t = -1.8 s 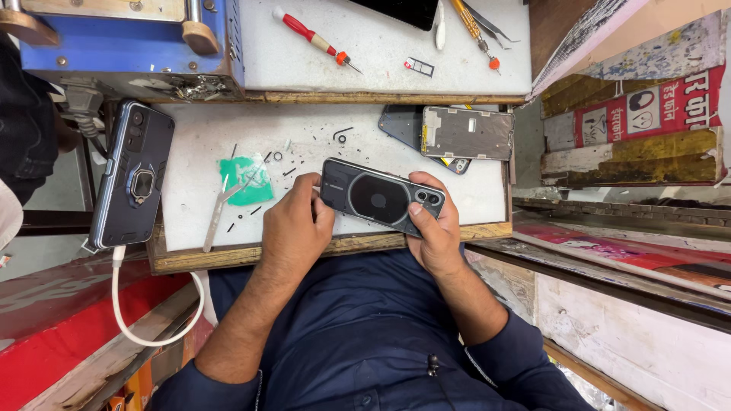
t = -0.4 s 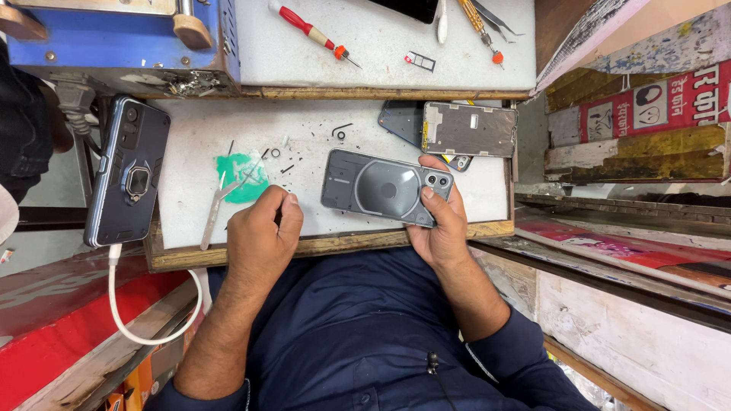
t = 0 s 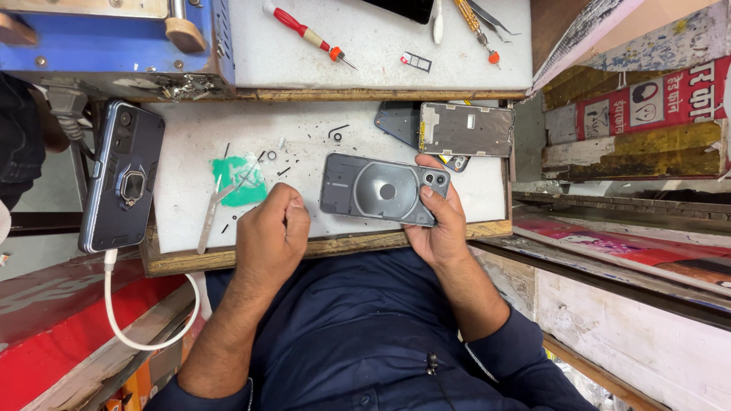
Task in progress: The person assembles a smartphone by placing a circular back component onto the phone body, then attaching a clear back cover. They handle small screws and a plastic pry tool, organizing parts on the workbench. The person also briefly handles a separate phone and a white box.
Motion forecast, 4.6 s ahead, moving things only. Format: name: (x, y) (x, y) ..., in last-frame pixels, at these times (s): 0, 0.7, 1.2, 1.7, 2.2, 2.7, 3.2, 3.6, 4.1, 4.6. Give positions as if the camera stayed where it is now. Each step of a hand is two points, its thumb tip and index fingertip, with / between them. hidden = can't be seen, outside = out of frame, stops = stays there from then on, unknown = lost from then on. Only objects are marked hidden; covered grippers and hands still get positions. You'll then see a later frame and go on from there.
gray smartphone with circular back design: (384, 191) (366, 205) (368, 206) (363, 207) (353, 200) (351, 202) (354, 202) stops
thin metal tweezers: (210, 213) (210, 213) (210, 213) (213, 203) (216, 193) (223, 208) hidden hidden hidden hidden
left hand: (297, 200)/(297, 202) (316, 177)/(306, 177) (263, 170)/(251, 146) (250, 171)/(243, 179) (215, 209)/(202, 205) (228, 207)/(229, 181) (347, 197)/(350, 175) (348, 193)/(357, 172) (356, 189)/(368, 174) (347, 189)/(360, 172)
right hand: (426, 190)/(419, 159) (405, 200)/(397, 170) (411, 192)/(393, 164) (404, 192)/(385, 164) (386, 192)/(372, 164) stops

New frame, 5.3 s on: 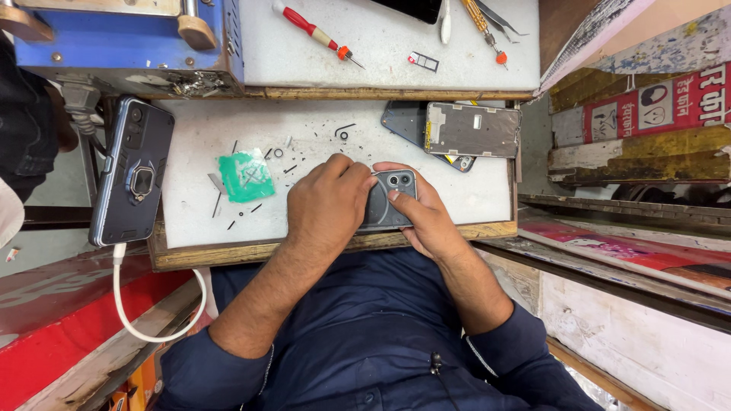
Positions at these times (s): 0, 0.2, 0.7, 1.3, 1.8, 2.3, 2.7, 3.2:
thin metal tweezers: hidden (376, 173) (372, 194) hidden hidden hidden (366, 184) hidden
left hand: (371, 180)/(363, 176) (374, 174)/(364, 172) (371, 179)/(368, 172) (345, 187)/(340, 167) (357, 190)/(356, 176) (366, 186)/(358, 180) (365, 191)/(358, 183) (380, 189)/(369, 186)
right hand: (391, 194)/(377, 168) (390, 195)/(379, 168) (390, 196)/(376, 169) (387, 196)/(373, 164) (387, 198)/(374, 167) (389, 198)/(376, 170) (397, 203)/(387, 170) (395, 211)/(391, 179)

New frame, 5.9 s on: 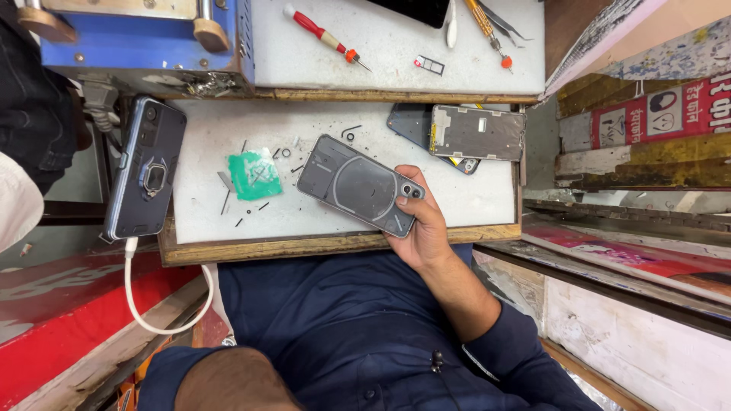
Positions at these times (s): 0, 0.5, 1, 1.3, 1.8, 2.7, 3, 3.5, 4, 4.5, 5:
gray smartphone with circular back design: (362, 186) (351, 193) (352, 193) (347, 190) (343, 190) (351, 196) (354, 188) (347, 182) (312, 213) (256, 212) (259, 215)
thin metal tweezers: hidden hidden hidden (372, 202) (377, 202) (372, 204) (338, 212) (296, 208) (255, 205) (215, 202) (214, 205)
right hand: (399, 201)/(398, 171) (387, 210)/(390, 181) (391, 203)/(390, 181) (390, 198)/(393, 188) (387, 199)/(394, 195) (407, 185)/(398, 189) (408, 185)/(391, 161) (402, 193)/(374, 164) (421, 199)/(408, 216) (373, 199)/(359, 192) (340, 192)/(323, 186)

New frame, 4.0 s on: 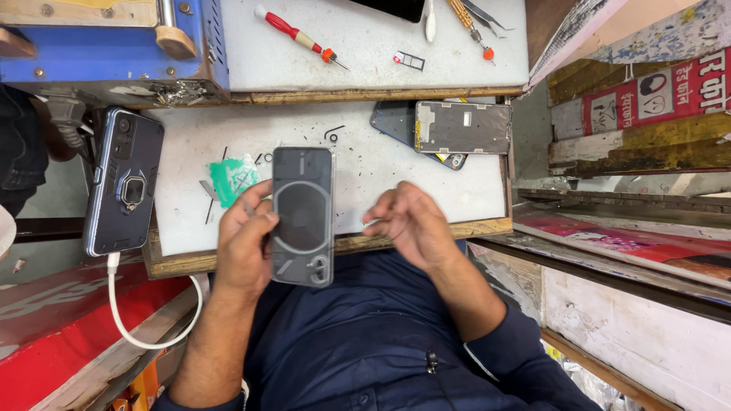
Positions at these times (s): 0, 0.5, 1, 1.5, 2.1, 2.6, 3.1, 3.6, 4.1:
gray smartphone with circular back design: (303, 216) (245, 218) (249, 220) (280, 219) (374, 199) (373, 181) (370, 189) stops
thin metal tweezers: (243, 211) (203, 210) (201, 214) hidden hidden (206, 185) (195, 202) stops
left hand: (272, 214)/(283, 181) (220, 216)/(240, 183) (221, 218)/(242, 184) (253, 216)/(266, 186) (286, 184)/(286, 167) (205, 199)/(194, 167) (317, 253)/(315, 242) (328, 257)/(328, 233) (338, 252)/(333, 233)
right hand: (412, 196)/(399, 214) (363, 199)/(349, 192) (328, 193)/(312, 188) (424, 177)/(411, 168) (409, 196)/(405, 154) (415, 180)/(416, 141) (415, 196)/(421, 156) (398, 207)/(415, 165) (408, 206)/(414, 171)

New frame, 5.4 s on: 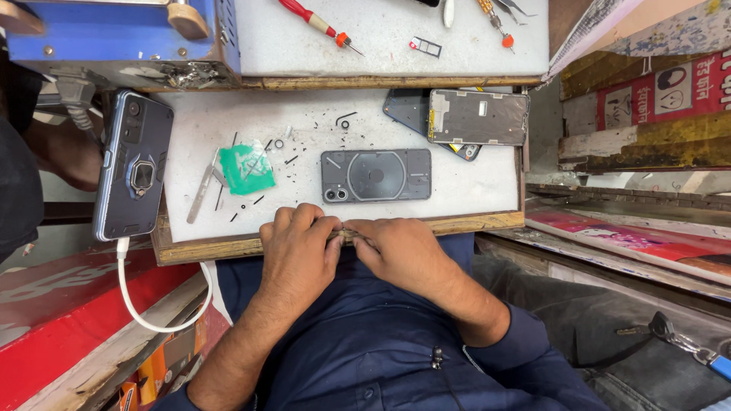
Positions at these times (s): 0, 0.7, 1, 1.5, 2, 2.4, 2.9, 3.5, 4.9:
gray smartphone with circular back design: (376, 176) (376, 176) (376, 176) (376, 176) (376, 176) (376, 179) (367, 185) (401, 192) (355, 169)
left hand: (339, 243)/(337, 225) (344, 236)/(341, 224) (306, 207)/(303, 203) (306, 214)/(304, 202) (334, 238)/(323, 229) (334, 241)/(327, 230) (344, 240)/(336, 224) (330, 162)/(326, 142) (363, 234)/(348, 191)
right hand: (356, 243)/(349, 226) (359, 229)/(354, 220) (352, 239)/(344, 228) (361, 226)/(355, 220) (387, 212)/(375, 161) (379, 209)/(376, 167) (379, 200)/(381, 176) (416, 193)/(417, 177) (397, 171)/(390, 144)

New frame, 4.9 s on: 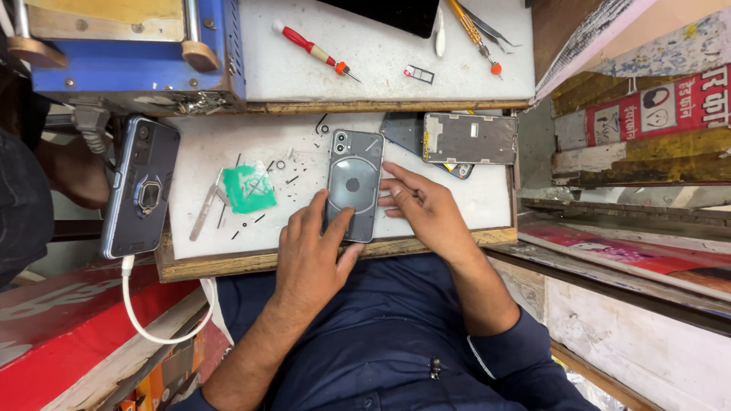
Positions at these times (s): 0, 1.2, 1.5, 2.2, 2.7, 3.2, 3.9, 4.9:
left hand: (361, 250)/(347, 208) (270, 265)/(262, 253) (255, 259)/(245, 253) (66, 215)/(106, 203) (142, 182)/(136, 154) (153, 155)/(152, 148) (137, 152)/(128, 138) (118, 150)/(127, 137)
right hand: (394, 189)/(386, 162) (514, 169)/(533, 145) (507, 171)/(522, 146) (508, 163)/(510, 144) (503, 164)/(509, 146) (506, 163)/(511, 145) (504, 164)/(508, 145) (508, 167)/(505, 149)

